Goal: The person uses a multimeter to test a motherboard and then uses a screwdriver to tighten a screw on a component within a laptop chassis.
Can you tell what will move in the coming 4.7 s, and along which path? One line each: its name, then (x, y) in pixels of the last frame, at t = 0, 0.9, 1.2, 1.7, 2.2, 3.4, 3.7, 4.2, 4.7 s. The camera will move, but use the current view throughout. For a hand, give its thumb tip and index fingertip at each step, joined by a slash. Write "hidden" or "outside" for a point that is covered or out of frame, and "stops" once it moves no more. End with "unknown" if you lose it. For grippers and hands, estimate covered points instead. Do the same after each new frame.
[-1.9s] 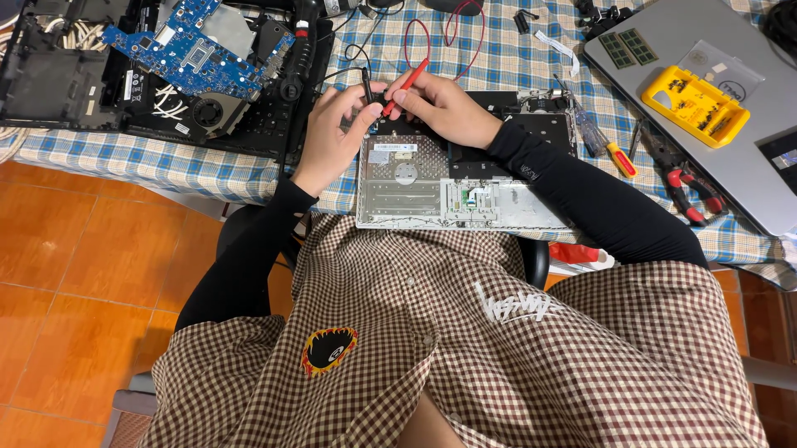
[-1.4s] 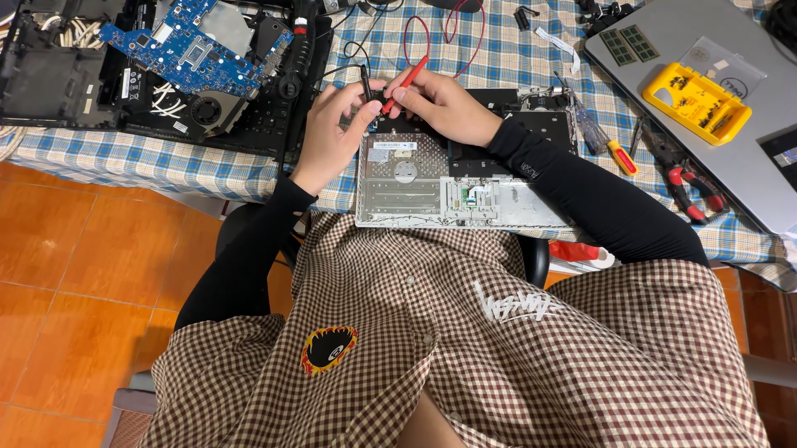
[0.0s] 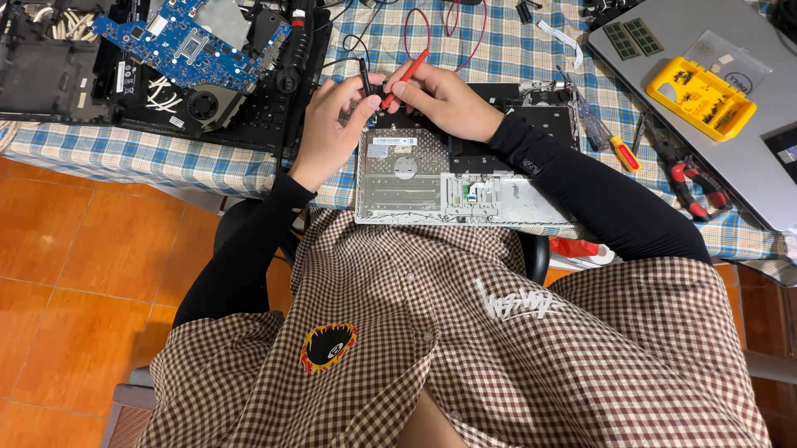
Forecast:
right hand: (399, 90)/(387, 87) (399, 91)/(387, 88) (400, 92)/(387, 88) (399, 92)/(387, 88) (399, 92)/(387, 89) (399, 92)/(387, 89) (400, 93)/(387, 92) (400, 97)/(392, 103) (402, 97)/(392, 103)

